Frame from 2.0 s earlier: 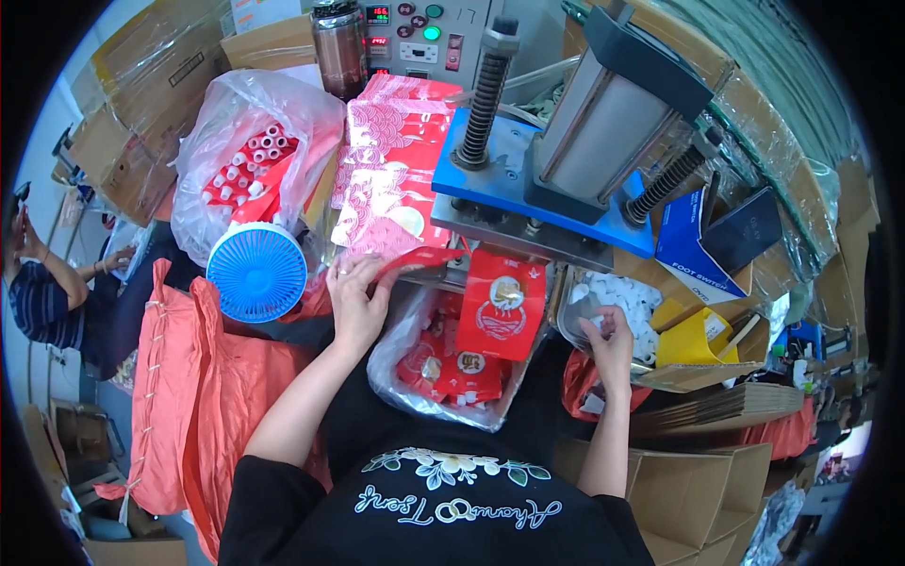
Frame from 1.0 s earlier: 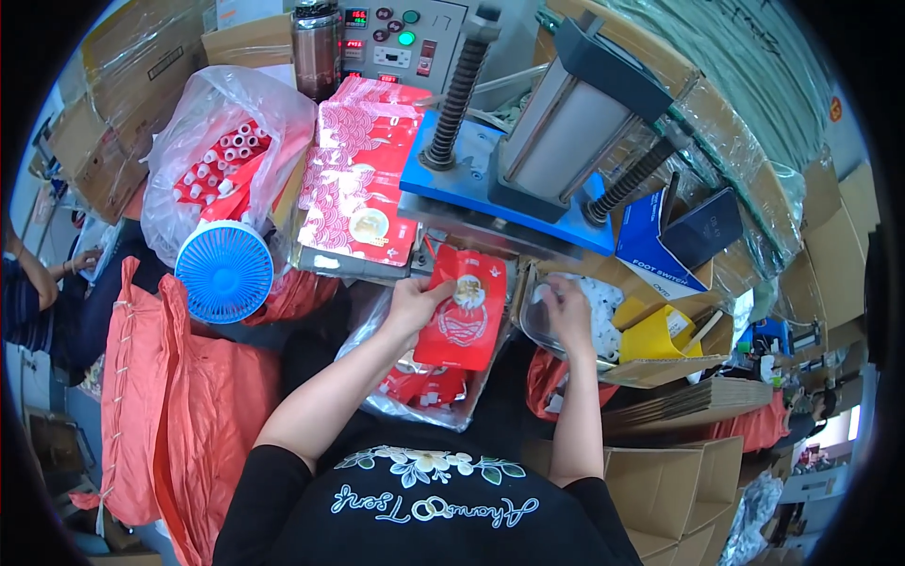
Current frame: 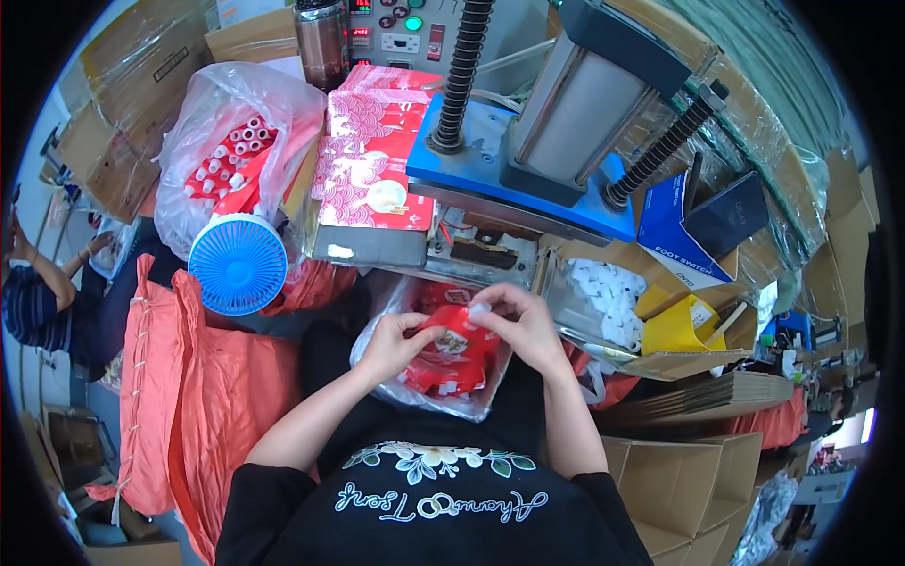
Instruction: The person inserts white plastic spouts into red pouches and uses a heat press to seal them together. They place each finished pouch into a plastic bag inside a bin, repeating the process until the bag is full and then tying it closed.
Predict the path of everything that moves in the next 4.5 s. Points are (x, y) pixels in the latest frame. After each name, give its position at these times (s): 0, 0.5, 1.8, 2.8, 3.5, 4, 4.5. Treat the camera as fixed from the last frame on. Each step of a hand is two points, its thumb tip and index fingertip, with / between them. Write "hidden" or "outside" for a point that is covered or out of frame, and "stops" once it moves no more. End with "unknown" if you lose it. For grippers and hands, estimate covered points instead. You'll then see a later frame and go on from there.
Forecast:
red printed pouch: (452, 334) (474, 298) hidden hidden hidden hidden hidden
red printed pouch: (376, 198) (376, 198) (488, 321) (483, 306) (483, 290) hidden hidden
red printed pouch: hidden hidden (374, 199) (374, 199) (375, 239) (453, 324) (481, 301)
white plastic spout: hidden hidden (519, 283) (505, 245) hidden hidden hidden
white plastic spout: hidden hidden hidden hidden (574, 279) (500, 313) (492, 237)
left hand: (443, 327)/(442, 324) (464, 264)/(464, 266) (483, 318)/(479, 317) (481, 291)/(480, 295) (392, 277)/(385, 240) (432, 331)/(439, 320) (473, 275)/(473, 283)
right hand: (478, 316)/(479, 295) (575, 292)/(584, 276) (519, 283)/(518, 278) (548, 268)/(555, 253) (573, 285)/(576, 275) (502, 321)/(509, 305) (568, 295)/(577, 280)

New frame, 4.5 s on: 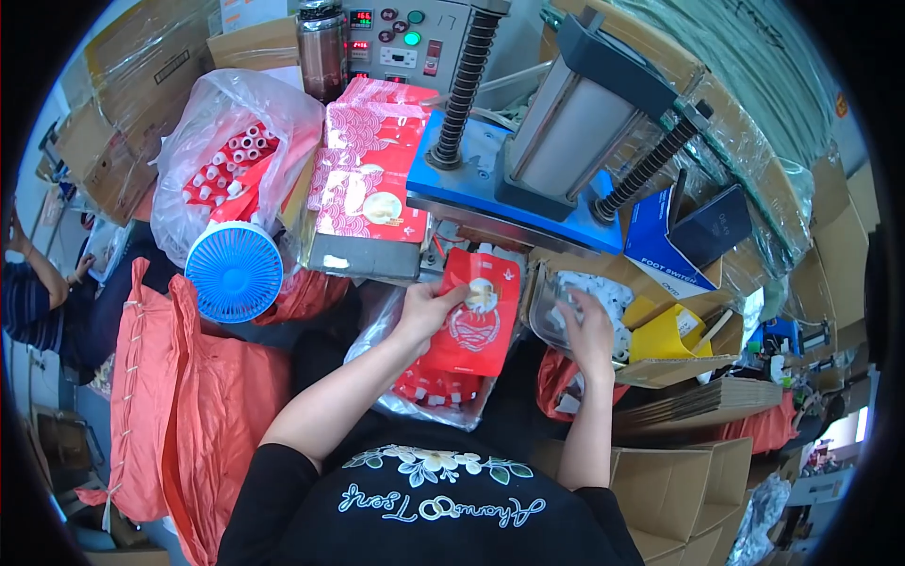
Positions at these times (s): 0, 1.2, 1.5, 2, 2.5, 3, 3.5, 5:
red printed pouch: (372, 209) (451, 350) (476, 312) (471, 304) hidden hidden hidden hidden
red printed pouch: hidden (372, 206) (372, 206) (370, 217) (448, 325) (460, 338) (466, 304) hidden
red printed pouch: hidden hidden hidden hidden (370, 200) (370, 200) (370, 200) (469, 310)
white plastic spout: hidden (474, 319) (485, 250) hidden hidden hidden hidden hidden
white plastic spout: hidden hidden hidden (556, 292) (545, 299) (491, 299) hidden hidden
left hand: (466, 286)/(466, 294) (437, 347)/(435, 345) (467, 286)/(467, 292) (394, 261)/(376, 219) (423, 323)/(425, 316) (453, 336)/(449, 335) (453, 273)/(452, 279) (461, 281)/(462, 287)
right hand: (558, 306)/(567, 291) (473, 328)/(469, 308) (576, 299)/(586, 283) (556, 303)/(563, 290) (538, 311)/(542, 296) (499, 322)/(503, 285) (549, 333)/(548, 320) (587, 290)/(576, 275)

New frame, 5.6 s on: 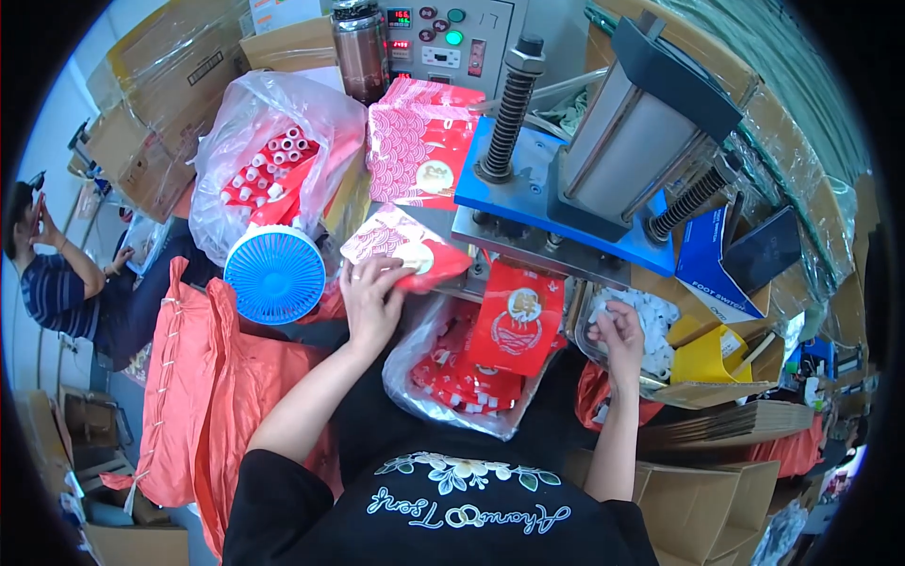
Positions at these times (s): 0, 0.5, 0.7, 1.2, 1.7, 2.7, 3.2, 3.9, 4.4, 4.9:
red printed pouch: (406, 250) (487, 359) (499, 341) (508, 310) (513, 312) hidden hidden hidden hidden hidden
white plastic spout: (597, 327) (517, 357) (523, 300) hidden hidden hidden hidden hidden hidden hidden
clear plastic bag of pouches: (460, 369) (460, 369) (460, 369) (460, 369) (460, 369) (465, 372) (463, 381) (446, 368) (431, 360) (439, 371)
left hand: (410, 288)/(407, 268) (474, 367)/(474, 360) (490, 334)/(487, 335) (501, 288)/(504, 294) (399, 341)/(386, 334) (395, 352)/(394, 344) (330, 369)/(341, 378) (355, 409)/(359, 414) stops
right hand: (600, 315)/(602, 303) (518, 363)/(516, 344) (541, 338)/(547, 304) (473, 388)/(474, 372) (534, 368)/(531, 364) (492, 428)/(489, 425) (551, 429)/(551, 427) (515, 271)/(509, 273) (478, 213)/(471, 214) (529, 230)/(520, 225)

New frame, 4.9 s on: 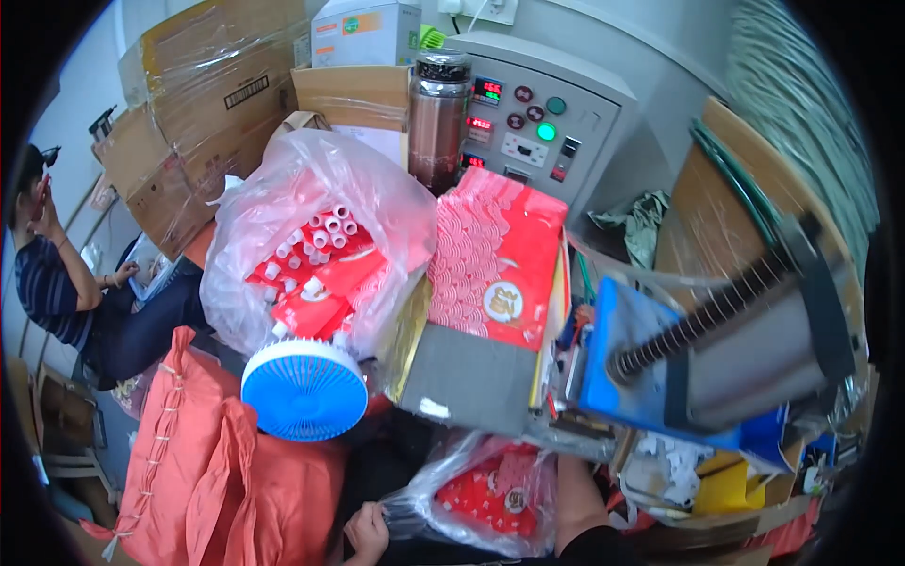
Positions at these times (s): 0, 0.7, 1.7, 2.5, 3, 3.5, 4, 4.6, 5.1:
red printed pouch: hidden (487, 503) (490, 470) hidden hidden hidden hidden hidden hidden
clear plastic bag of pouches: (477, 492) (487, 483) (499, 481) (502, 500) (493, 486) (492, 490) (491, 482) (495, 491) (494, 484)
left hand: (376, 505)/(379, 510) (378, 488)/(381, 492) (369, 430)/(378, 430) (519, 526)/(532, 513) (509, 497)/(507, 500) (494, 488)/(501, 485) (501, 478)/(505, 468) (510, 483)/(515, 470) (504, 480)/(506, 476)
right hand: (583, 345)/(572, 337) (512, 526)/(514, 516) (632, 496)/(631, 490) (541, 536)/(534, 529) (517, 499)/(513, 492) (499, 514)/(498, 508) (512, 475)/(506, 465) (528, 486)/(526, 481) (518, 493)/(516, 488)

